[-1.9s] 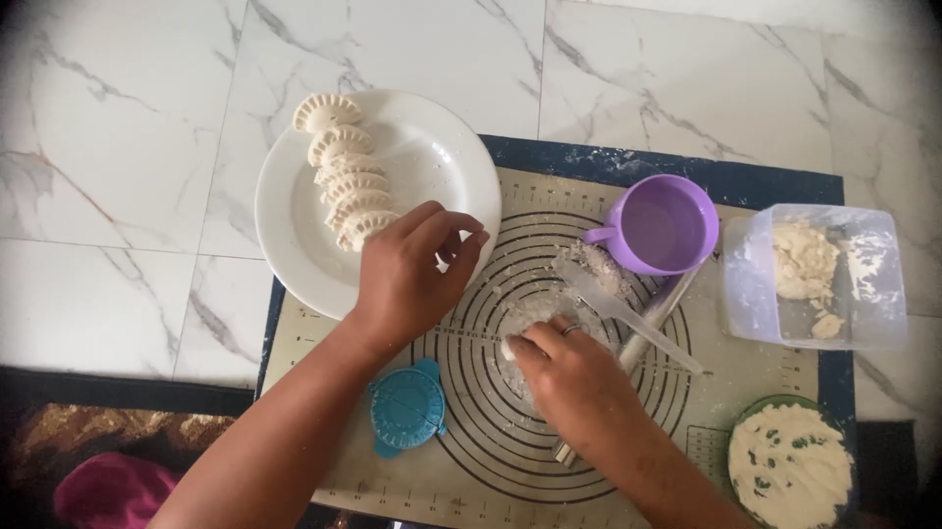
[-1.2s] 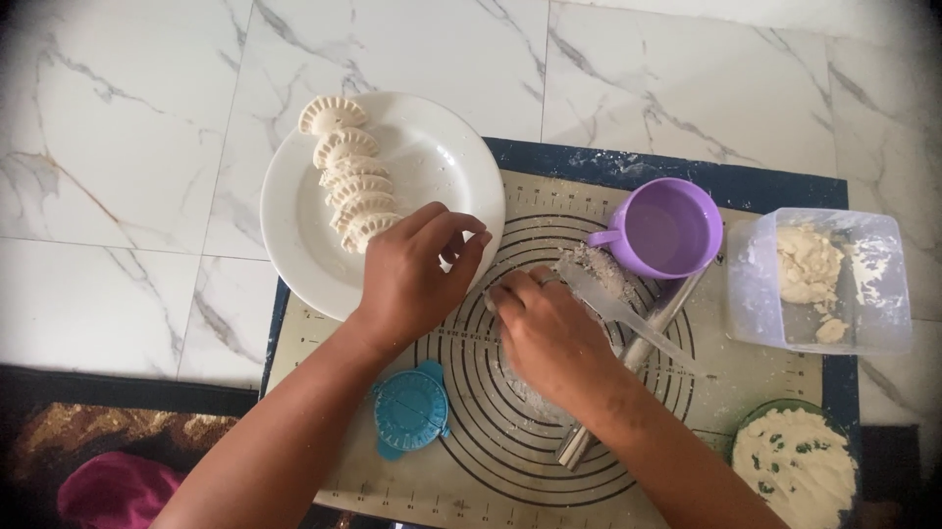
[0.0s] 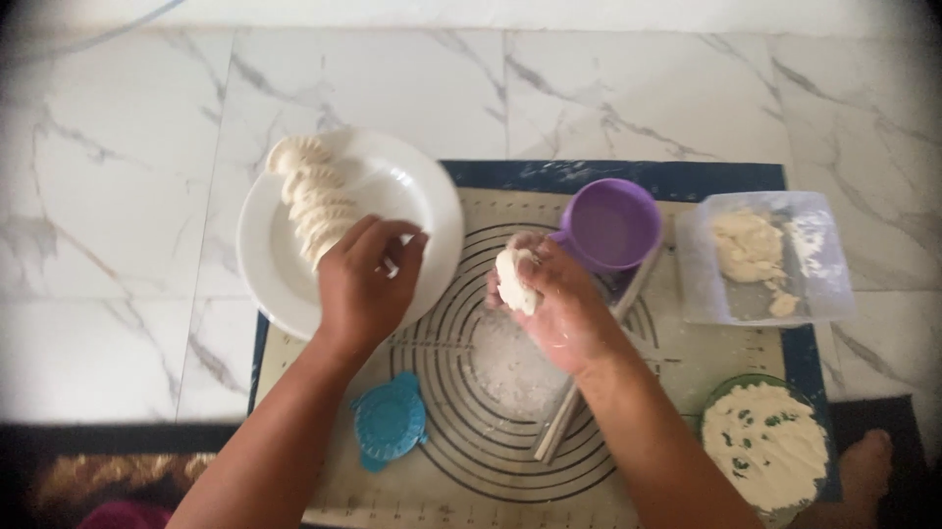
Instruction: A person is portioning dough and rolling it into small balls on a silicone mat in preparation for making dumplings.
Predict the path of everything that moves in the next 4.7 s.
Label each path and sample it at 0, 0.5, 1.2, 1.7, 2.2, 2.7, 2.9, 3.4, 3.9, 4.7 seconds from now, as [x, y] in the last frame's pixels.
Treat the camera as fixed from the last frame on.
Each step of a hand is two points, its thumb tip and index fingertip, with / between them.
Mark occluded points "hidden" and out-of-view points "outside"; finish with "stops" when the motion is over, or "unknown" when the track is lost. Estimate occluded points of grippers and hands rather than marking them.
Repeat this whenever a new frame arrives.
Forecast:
white dough ball: [515, 279] [535, 285] [567, 288] [558, 273] [560, 308] [531, 287] [551, 301] [575, 272] [638, 221] [668, 157]
left hand: [417, 235]/[417, 231] [424, 241]/[429, 236] [454, 255]/[452, 255] [453, 256]/[449, 255] [438, 247]/[443, 248] [435, 244]/[434, 246] [434, 237]/[436, 237] [431, 235]/[433, 234] [431, 234]/[433, 232] [429, 247]/[429, 247]
right hand: [519, 262]/[506, 246] [525, 273]/[513, 259] [574, 238]/[558, 282] [579, 241]/[551, 246] [566, 240]/[561, 294] [531, 262]/[513, 256] [549, 240]/[550, 292] [579, 237]/[561, 235] [657, 165]/[625, 200] [658, 185]/[673, 128]

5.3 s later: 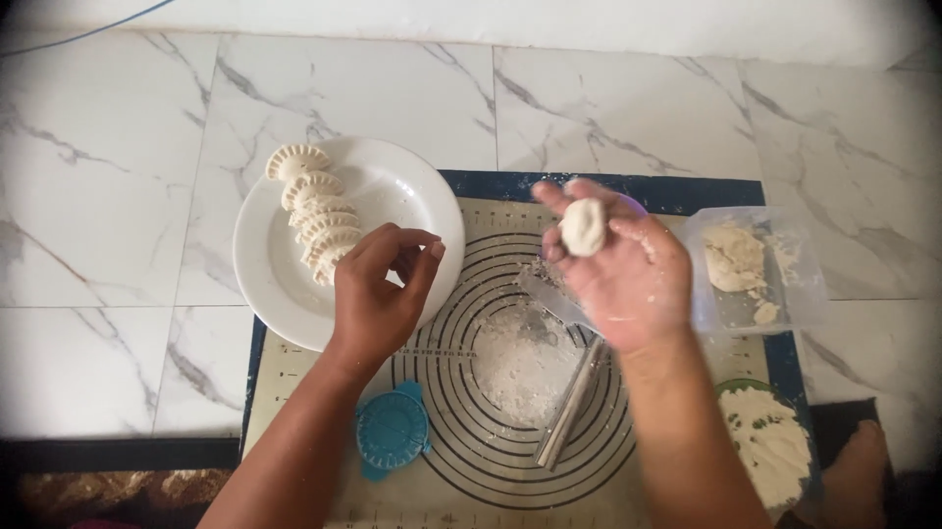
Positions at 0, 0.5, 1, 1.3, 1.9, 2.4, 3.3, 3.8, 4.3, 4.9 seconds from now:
white dough ball: [584, 226] [534, 291] [551, 298] [538, 285] [562, 289] [534, 285] [545, 257] [546, 257] [551, 258] [556, 282]
left hand: [433, 243]/[436, 241] [434, 244]/[436, 241] [434, 242]/[436, 242] [434, 241]/[436, 241] [433, 243]/[434, 243] [430, 244]/[430, 242] [468, 351]/[483, 292] [500, 366]/[503, 335] [358, 259]/[441, 284] [327, 205]/[381, 213]
right hand: [611, 206]/[579, 177] [548, 238]/[541, 288] [573, 227]/[550, 286] [560, 241]/[536, 268] [590, 224]/[572, 292] [533, 241]/[528, 261] [536, 266]/[532, 235] [560, 224]/[537, 231] [574, 211]/[549, 240] [569, 219]/[550, 263]

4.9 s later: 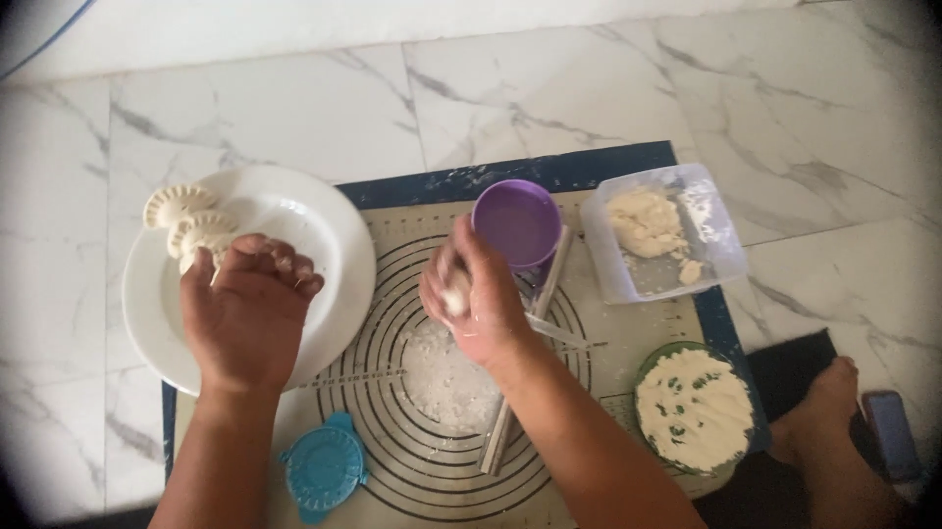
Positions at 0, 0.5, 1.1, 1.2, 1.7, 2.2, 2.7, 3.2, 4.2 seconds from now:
white dough ball: [456, 295] [635, 204] hidden hidden hidden hidden hidden hidden hidden
translucent plastic dough container: [664, 234] [664, 234] [664, 234] [664, 234] [637, 238] [633, 231] [635, 238] stops
left hand: [190, 254]/[260, 250] [212, 243]/[265, 247] [228, 245]/[275, 250] [231, 246]/[276, 250] [233, 248]/[277, 252] [241, 249]/[281, 253] [245, 252]/[283, 252] [251, 256]/[287, 253] [248, 257]/[293, 254]
right hand: [458, 226]/[448, 275] [624, 211]/[622, 196] [623, 247]/[648, 189] [624, 247]/[650, 190] [632, 248]/[648, 196] [649, 231]/[639, 176] [638, 239]/[618, 188] [624, 236]/[619, 193] [631, 234]/[635, 185]

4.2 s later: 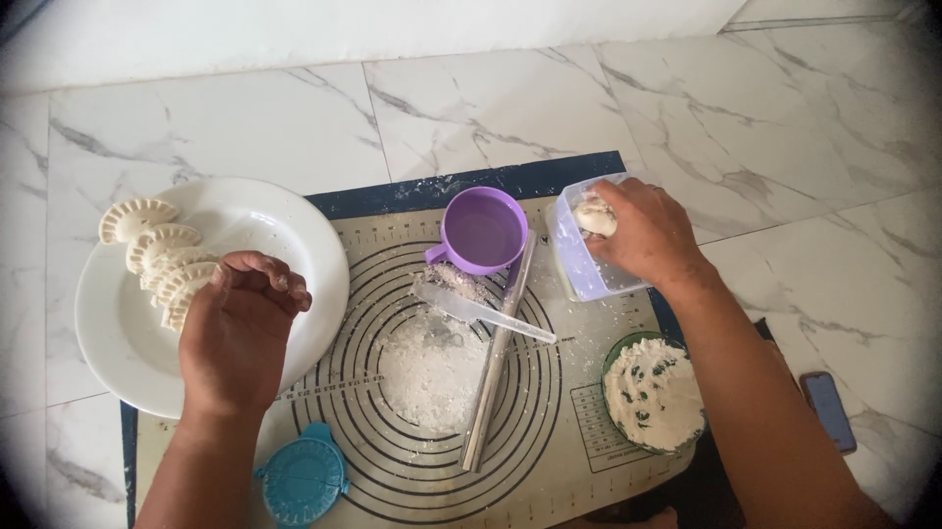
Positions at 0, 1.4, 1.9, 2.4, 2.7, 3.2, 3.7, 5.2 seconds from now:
left hand: [214, 276]/[262, 272] [195, 280]/[252, 275] [199, 279]/[251, 276] [200, 280]/[255, 277] [197, 281]/[253, 280] [189, 281]/[247, 279] [190, 280]/[248, 279] [197, 277]/[253, 274]
right hand: [593, 238]/[594, 192] [387, 387]/[374, 345] [390, 396]/[378, 344] [391, 406]/[373, 359] [384, 407]/[366, 360] [350, 387]/[381, 338] [361, 367]/[385, 347] [373, 357]/[387, 341]

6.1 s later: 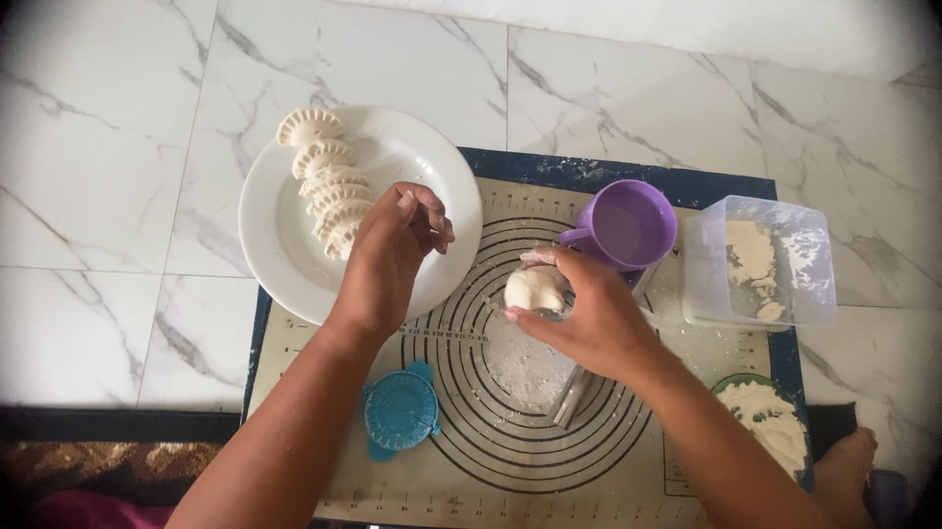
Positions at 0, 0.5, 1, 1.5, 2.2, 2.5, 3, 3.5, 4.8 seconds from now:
white dough ball: [536, 289] [527, 289] [519, 289] [539, 295] [574, 306] [593, 311] [498, 288] [496, 307] [569, 301]
right hand: [511, 317]/[528, 262] [501, 287]/[511, 302] [505, 278]/[512, 283] [466, 296]/[477, 296] [533, 311]/[547, 313] [628, 289]/[589, 299] [486, 311]/[486, 274] [476, 331]/[493, 263] [548, 302]/[563, 269]

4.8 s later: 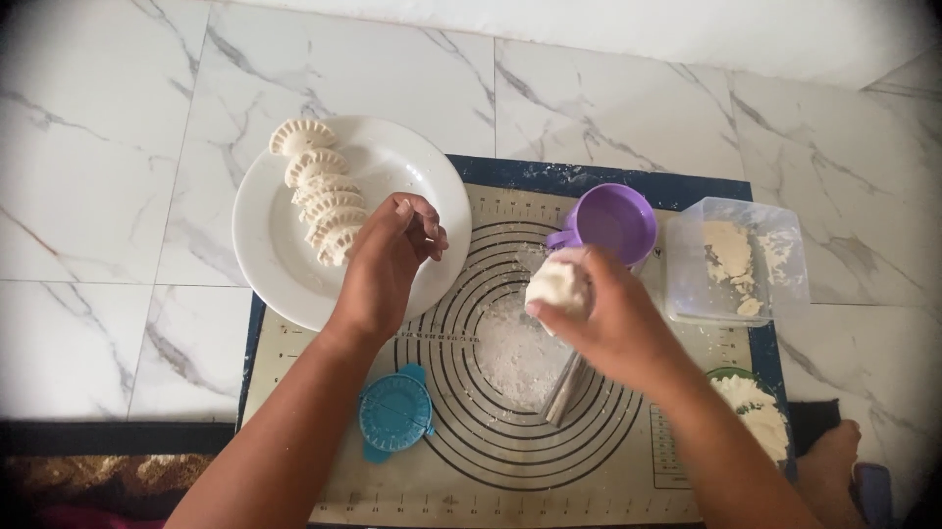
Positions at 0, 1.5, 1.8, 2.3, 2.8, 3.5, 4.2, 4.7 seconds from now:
white dough ball: [558, 292] [440, 338] [425, 336] [537, 294] [524, 265] [570, 298] [550, 308] [543, 282]
left hand: [401, 204]/[427, 217] [348, 182]/[385, 197] [328, 180]/[364, 193] [358, 191]/[388, 203] [409, 233]/[424, 232] [508, 257]/[513, 249] [499, 275]/[508, 258] [512, 284]/[516, 279]
right hand: [537, 293]/[551, 263] [428, 349]/[445, 305] [414, 347]/[428, 307] [532, 261]/[522, 253] [548, 237]/[513, 224] [564, 260]/[566, 267] [556, 277]/[544, 279] [576, 242]/[541, 244]

